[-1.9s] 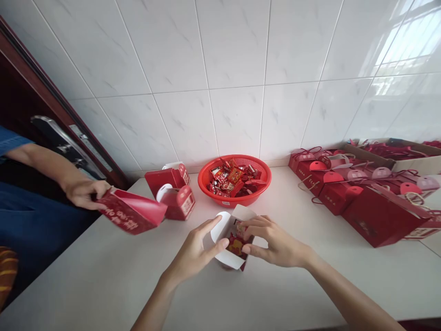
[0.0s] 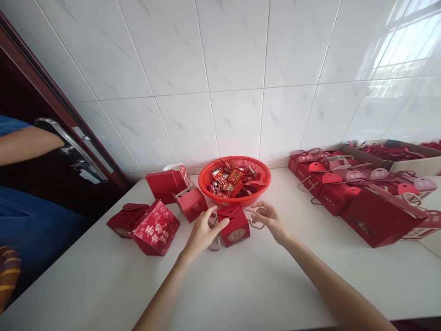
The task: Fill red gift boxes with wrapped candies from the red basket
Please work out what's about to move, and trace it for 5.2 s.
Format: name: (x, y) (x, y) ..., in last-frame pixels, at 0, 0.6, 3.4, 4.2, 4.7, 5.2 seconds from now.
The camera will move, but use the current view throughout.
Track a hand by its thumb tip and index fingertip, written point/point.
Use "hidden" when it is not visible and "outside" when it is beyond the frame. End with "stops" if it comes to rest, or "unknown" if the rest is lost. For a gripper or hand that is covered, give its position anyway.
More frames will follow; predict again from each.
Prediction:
red gift box with gold emblem and rope handles: (234, 226) (239, 226) (417, 238) stops
red floral gift box with gold characters: (156, 229) (156, 229) (175, 231) (239, 227) stops
left hand: (226, 219)/(219, 208) (233, 192)/(238, 179) (163, 214)/(164, 214) (235, 200)/(235, 196) (239, 192)/(237, 182) (216, 175)/(220, 171)
right hand: (249, 212)/(251, 210) (235, 202)/(234, 191) unknown

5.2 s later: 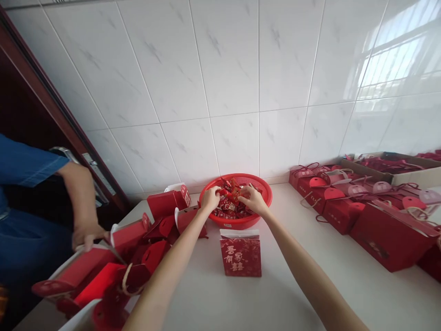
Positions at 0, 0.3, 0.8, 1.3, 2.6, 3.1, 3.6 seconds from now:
left hand: (218, 194)/(222, 190) (222, 194)/(224, 193) (227, 221)/(226, 217) (238, 197)/(237, 197) (232, 197)/(231, 184) (230, 195)/(230, 189) unknown
right hand: (239, 197)/(240, 193) (243, 195)/(242, 194) (245, 194)/(244, 197) (239, 194)/(242, 195) (242, 189)/(245, 192) (244, 185)/(244, 190) (246, 185)/(247, 189)

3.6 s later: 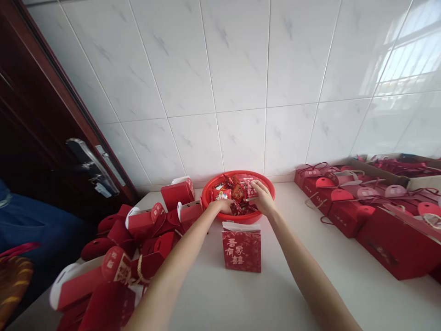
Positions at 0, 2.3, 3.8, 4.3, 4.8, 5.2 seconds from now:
handful of red and gold wrapped candies: (249, 189) (250, 191) (278, 183) (283, 180) stops
right hand: (249, 181)/(250, 186) (250, 182)/(252, 186) (284, 172)/(281, 174) (291, 168)/(290, 172) stops

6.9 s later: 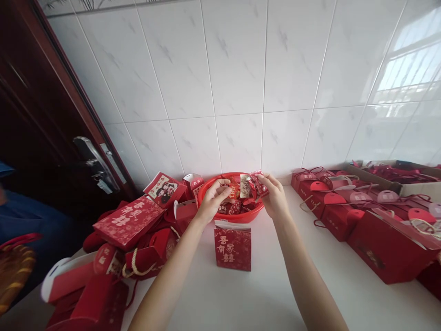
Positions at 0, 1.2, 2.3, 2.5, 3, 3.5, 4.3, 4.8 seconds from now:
red floral gift box with gold characters: (233, 246) (235, 245) (236, 240) (238, 244) (237, 247) (240, 243) (231, 239) (230, 237)
handful of red and gold wrapped candies: (252, 187) (255, 216) (239, 211) (234, 215) (231, 215) (231, 223) hidden hidden
left hand: (231, 188)/(230, 184) (221, 229)/(229, 222) (228, 233)/(233, 219) (230, 231)/(234, 221) (226, 244)/(225, 216) (227, 245)/(227, 220) (220, 227)/(220, 212) (219, 226)/(224, 218)
right hand: (257, 174)/(258, 179) (245, 209)/(247, 208) (239, 203)/(241, 201) (231, 206)/(233, 204) (225, 216)/(223, 214) (226, 227)/(220, 224) (238, 216)/(232, 203) (240, 224)/(243, 221)

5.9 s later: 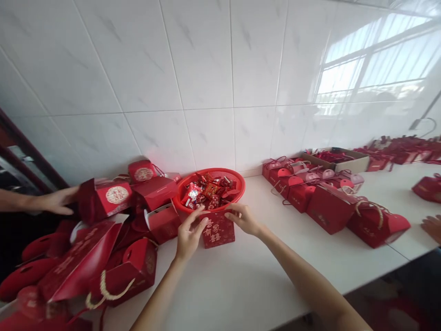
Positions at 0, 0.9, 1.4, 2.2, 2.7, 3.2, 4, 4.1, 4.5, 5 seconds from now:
dark red gift box with rope handles: (128, 272) (128, 272) (128, 272) (132, 273) (200, 251) (208, 244) (211, 245) stops
red and white gift box with cartoon couple: hidden hidden hidden hidden (136, 238) (137, 269) (114, 273) stops
left hand: (207, 218)/(204, 208) (225, 240)/(229, 240) (223, 242)/(228, 242) (125, 273)/(132, 258) (192, 250)/(202, 253) (178, 248)/(183, 245) (204, 254)/(218, 235) (204, 253)/(214, 230) (206, 251)/(197, 222) (207, 250)/(198, 223)

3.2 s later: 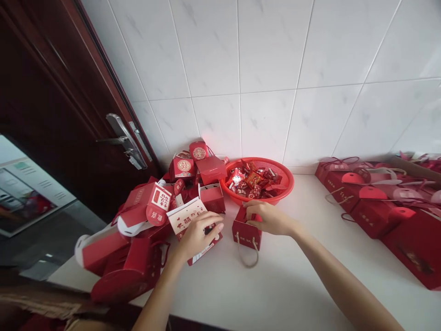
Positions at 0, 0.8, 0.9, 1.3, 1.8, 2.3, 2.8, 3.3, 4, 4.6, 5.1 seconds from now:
red and white gift box with cartoon couple: (194, 229) (184, 230) stops
handful of red and white wrapped candies: hidden hidden hidden hidden hidden hidden hidden hidden (258, 180) (258, 177) (253, 172)
left hand: (222, 222)/(225, 221) (243, 236)/(259, 224) (243, 235)/(255, 217) (245, 234)/(239, 204) (246, 234)/(239, 205) (244, 237)/(241, 206) (246, 230)/(246, 205) (239, 209)/(239, 201) (256, 187)/(252, 174) (259, 182)/(257, 177) (249, 170)/(248, 170)
right hand: (248, 222)/(252, 226) (264, 227)/(266, 225) (269, 229)/(268, 225) (270, 230)/(262, 220) (267, 227)/(256, 222) (262, 228)/(262, 212) (267, 198)/(266, 199) (258, 200)/(250, 186) (257, 171)/(259, 173) (260, 167)/(263, 170) (256, 169)/(257, 169)

